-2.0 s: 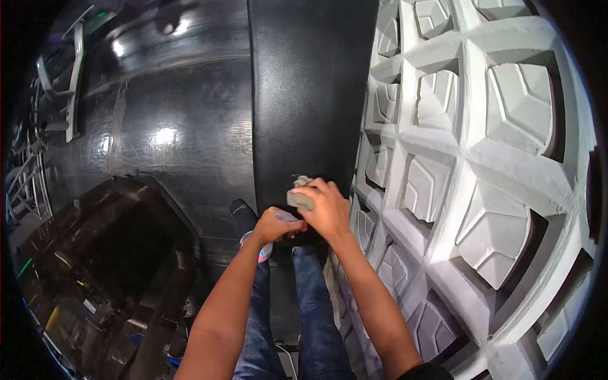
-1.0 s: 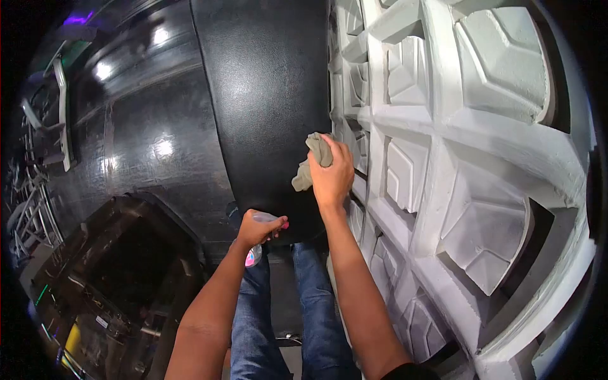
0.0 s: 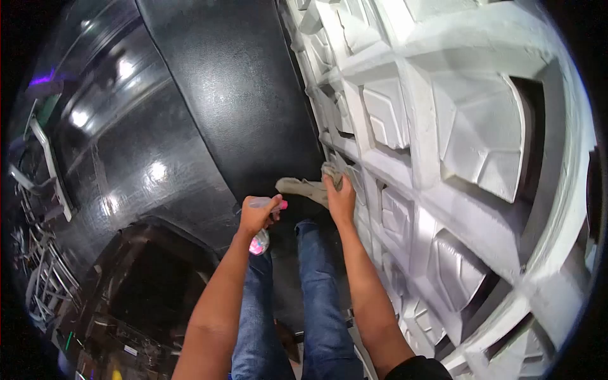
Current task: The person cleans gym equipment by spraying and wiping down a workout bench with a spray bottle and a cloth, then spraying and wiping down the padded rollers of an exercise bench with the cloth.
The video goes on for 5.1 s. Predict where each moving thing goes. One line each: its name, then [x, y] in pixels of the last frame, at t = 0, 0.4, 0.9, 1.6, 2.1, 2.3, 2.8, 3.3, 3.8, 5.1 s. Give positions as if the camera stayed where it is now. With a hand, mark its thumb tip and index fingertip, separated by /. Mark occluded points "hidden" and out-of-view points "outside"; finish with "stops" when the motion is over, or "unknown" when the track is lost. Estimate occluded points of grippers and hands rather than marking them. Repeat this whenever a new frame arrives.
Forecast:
clear spray bottle with pink nozzle: [260, 228] [256, 220] [255, 224] [261, 229] [259, 228] [257, 227] [257, 229] [228, 268] [213, 264] [198, 277]
grey-green cloth: [313, 187] [320, 229] [323, 237] [318, 176] [305, 163] [301, 183] [284, 171] [268, 172] [253, 200] [254, 224]
left hand: [281, 194]/[279, 208] [271, 182]/[275, 194] [276, 180]/[277, 193] [286, 200]/[285, 211] [289, 203]/[285, 214] [288, 204]/[286, 214] [290, 208]/[284, 218] [244, 254]/[238, 255] [225, 252]/[222, 253] [201, 263]/[203, 265]
right hand: [327, 173]/[335, 170] [330, 220]/[341, 212] [323, 235]/[338, 224] [318, 169]/[323, 155] [309, 165]/[303, 145] [306, 194]/[299, 177] [283, 179]/[282, 164] [269, 171]/[264, 155] [256, 201]/[246, 186] [261, 228]/[253, 221]

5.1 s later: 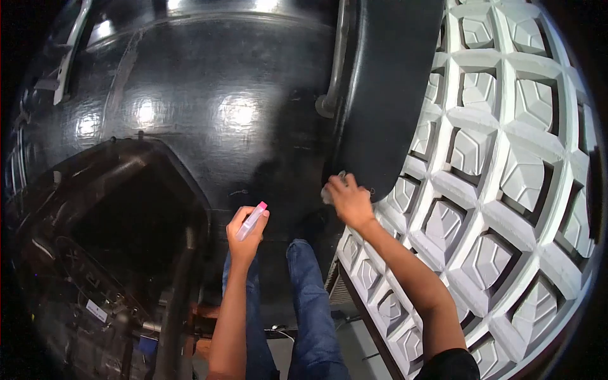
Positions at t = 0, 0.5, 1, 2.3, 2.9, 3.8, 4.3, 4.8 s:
clear spray bottle with pink nozzle: [248, 226] [322, 191] [346, 171] [347, 165] [349, 164] [344, 166] stops
grey-green cloth: [331, 190] [338, 200] [355, 190] [395, 176] [369, 201] [366, 199] [294, 204] [325, 212]
left hand: [266, 210]/[262, 213] [355, 178]/[345, 176] [387, 155]/[372, 163] [379, 154]/[366, 164] stops
right hand: [337, 196]/[330, 187] [335, 207]/[340, 187] [350, 190]/[363, 182] [408, 159]/[409, 157] [383, 200]/[381, 202] [369, 194]/[383, 192] [309, 203]/[302, 193] [347, 205]/[338, 200]

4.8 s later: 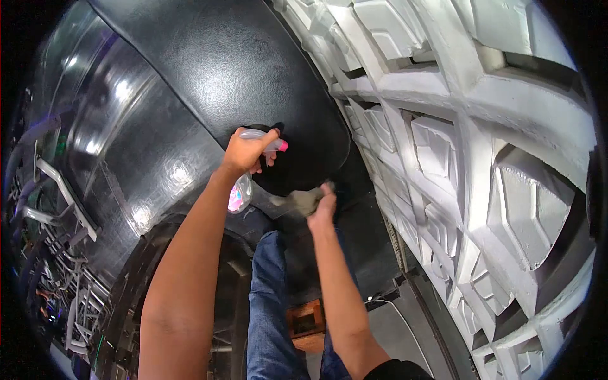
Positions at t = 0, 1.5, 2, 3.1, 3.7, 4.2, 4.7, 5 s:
clear spray bottle with pink nozzle: [245, 177] [243, 173] [247, 195] hidden hidden hidden hidden hidden
grey-green cloth: [304, 200] [328, 167] [316, 256] hidden hidden outside hidden hidden
right hand: [324, 180]/[316, 178] [320, 172]/[332, 154] [330, 241]/[322, 223] unknown

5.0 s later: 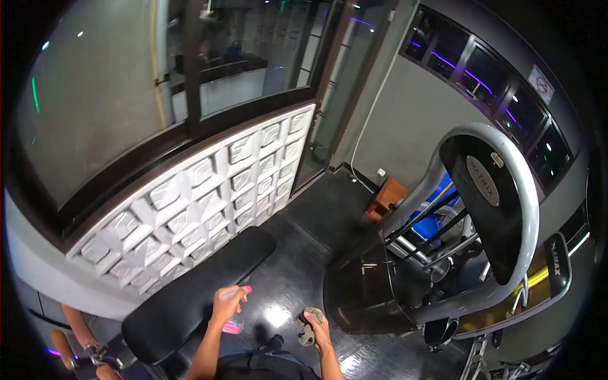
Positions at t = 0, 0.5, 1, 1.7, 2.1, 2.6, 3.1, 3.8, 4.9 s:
clear spray bottle with pink nozzle: [232, 315] [143, 377] outside hidden hidden hidden hidden hidden hidden
grey-green cloth: [308, 327] [207, 360] outside hidden hidden hidden outside outside outside
left hand: [247, 287]/[245, 298] [142, 352]/[148, 359] [118, 372]/[124, 379] unknown
right hand: [307, 313]/[305, 309] [203, 347]/[204, 343] outside/[168, 379] unknown

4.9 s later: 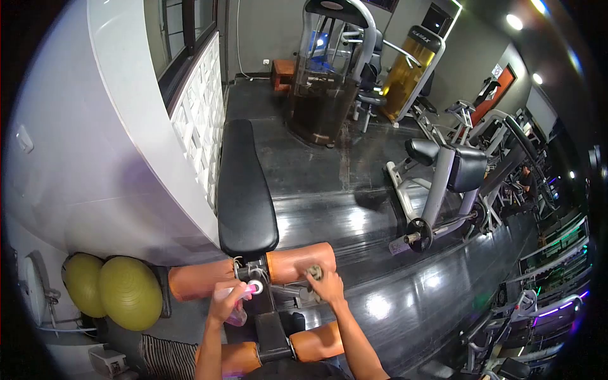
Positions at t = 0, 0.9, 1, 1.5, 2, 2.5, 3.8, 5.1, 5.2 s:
clear spray bottle with pink nozzle: [234, 306] [252, 247] [256, 246] [250, 256] [251, 256] [256, 249] [248, 259] stops
grey-green cloth: [314, 275] [308, 288] [307, 287] [318, 287] [309, 276] [308, 279] [306, 243] [274, 252] [278, 253]
left hand: [242, 283]/[248, 293] [294, 232]/[286, 240] [298, 233]/[290, 239] [296, 253]/[281, 251] [297, 249]/[284, 247] [300, 239]/[286, 240] [273, 267]/[268, 257] [265, 261]/[263, 256] [265, 260]/[263, 256]
right hand: [305, 272]/[315, 262] [302, 292]/[315, 270] [302, 292]/[315, 269] [310, 281]/[318, 269] [303, 275]/[315, 251] [302, 278]/[316, 254] [305, 243]/[309, 239] [272, 253]/[272, 246] [278, 255]/[277, 246]

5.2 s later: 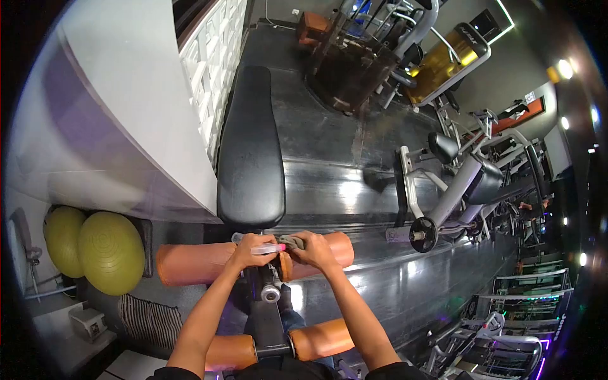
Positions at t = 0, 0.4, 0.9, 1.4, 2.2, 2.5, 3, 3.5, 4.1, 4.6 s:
grey-green cloth: [292, 242] [294, 243] [326, 252] [302, 255] [328, 244] [338, 228] [334, 243] [335, 254] [314, 263] [287, 265]
right hand: [292, 244]/[291, 233] [297, 244]/[298, 234] [324, 257]/[324, 245] [305, 259]/[307, 246] [329, 246]/[333, 235] [337, 231]/[343, 223] [333, 246]/[341, 233] [335, 260]/[339, 248] [316, 273]/[317, 258] [290, 273]/[292, 257]

